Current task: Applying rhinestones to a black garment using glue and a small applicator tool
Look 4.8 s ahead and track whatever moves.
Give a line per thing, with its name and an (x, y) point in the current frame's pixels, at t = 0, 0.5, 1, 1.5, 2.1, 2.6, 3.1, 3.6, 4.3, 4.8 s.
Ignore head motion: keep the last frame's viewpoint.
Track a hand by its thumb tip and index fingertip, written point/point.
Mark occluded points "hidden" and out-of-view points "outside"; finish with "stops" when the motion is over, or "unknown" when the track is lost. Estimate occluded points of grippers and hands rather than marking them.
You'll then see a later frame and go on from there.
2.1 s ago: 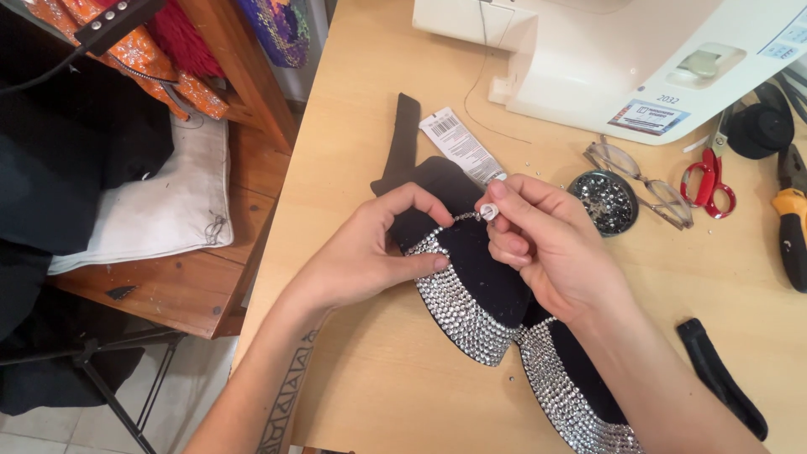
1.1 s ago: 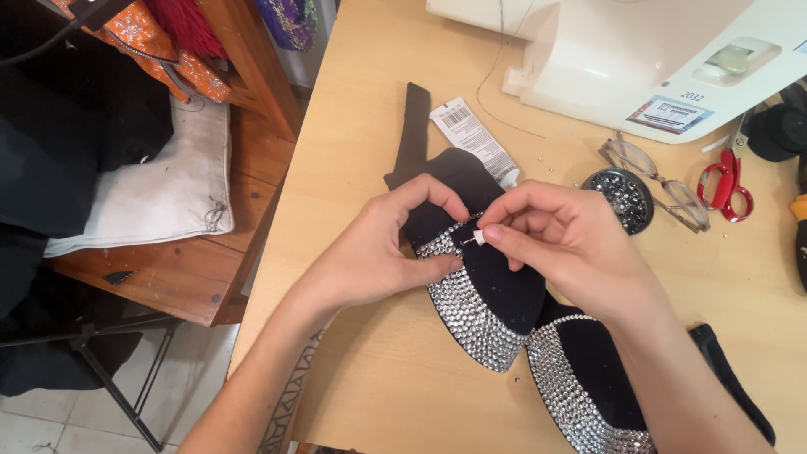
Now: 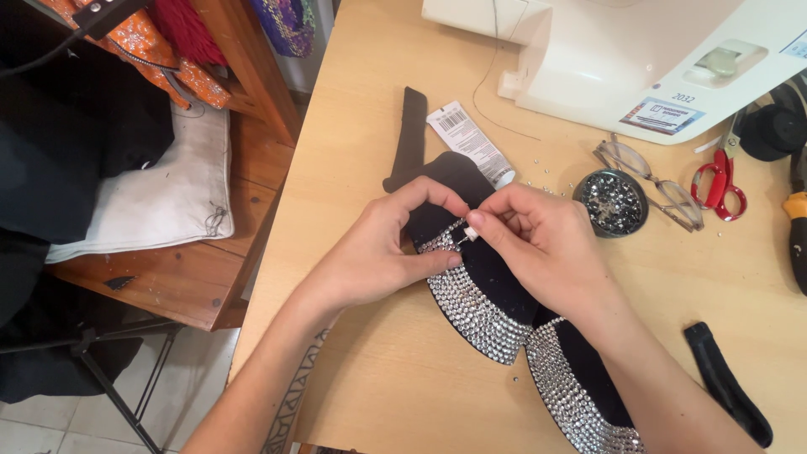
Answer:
small white cap with pin applicator: (470, 233) (470, 233) (467, 238) (465, 241) (462, 241) (458, 246) (458, 246) (474, 217) (483, 199) (475, 208)
left hand: (457, 255)/(463, 214) (459, 257)/(463, 213) (460, 258)/(463, 212) (460, 256)/(462, 209) (445, 240)/(459, 212) (442, 241)/(454, 217) (441, 245)/(449, 219) (439, 244)/(447, 218) (446, 250)/(457, 212) (442, 250)/(456, 211)
right hand: (473, 218)/(484, 233) (472, 216)/(485, 236) (470, 223)/(490, 242) (467, 229)/(495, 246) (463, 228)/(493, 248) (461, 237)/(487, 252) (460, 236)/(486, 251) (483, 228)/(495, 225) (489, 208)/(504, 208) (480, 215)/(490, 213)

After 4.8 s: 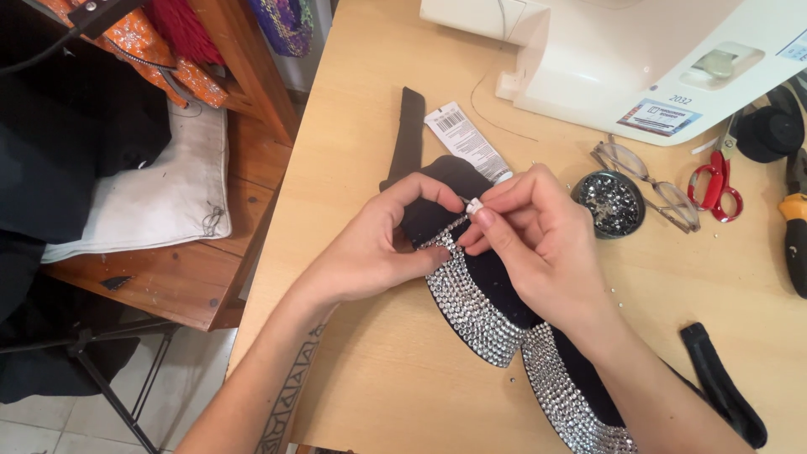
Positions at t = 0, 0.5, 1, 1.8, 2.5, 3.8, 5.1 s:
black rhinestone bra: (523, 332) (525, 333) (516, 335) (522, 339) (518, 337) (508, 330) (506, 341)
small white cap with pin applicator: (474, 207) (493, 190) (519, 170) (525, 174) (515, 179) (466, 218) (478, 206)
left hand: (441, 249)/(456, 210) (448, 235)/(448, 214) (432, 240)/(438, 216) (433, 226)/(446, 213) (443, 231)/(448, 214) (403, 251)/(437, 217) (480, 241)/(487, 234)
right hand: (479, 214)/(490, 212) (499, 201)/(508, 200) (526, 171)/(541, 189) (528, 176)/(547, 188) (519, 180)/(530, 186) (477, 210)/(475, 208) (489, 204)/(480, 192)

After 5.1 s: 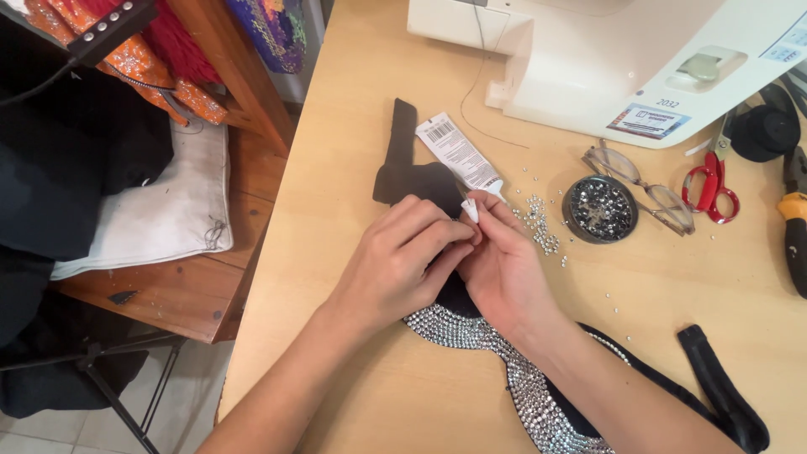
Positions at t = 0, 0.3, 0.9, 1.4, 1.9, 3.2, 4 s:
small white cap with pin applicator: (470, 209) (466, 208) (556, 151) (539, 212) (525, 208) stops
left hand: (469, 243)/(474, 236) (469, 236)/(474, 238) (443, 222)/(441, 215) (486, 216)/(491, 211) (491, 209)/(490, 201) (478, 206)/(481, 198) (480, 208)/(481, 200)
right hand: (480, 207)/(472, 196) (477, 205)/(467, 196) (566, 138)/(566, 146) (544, 219)/(541, 210) (534, 215)/(528, 205) stops

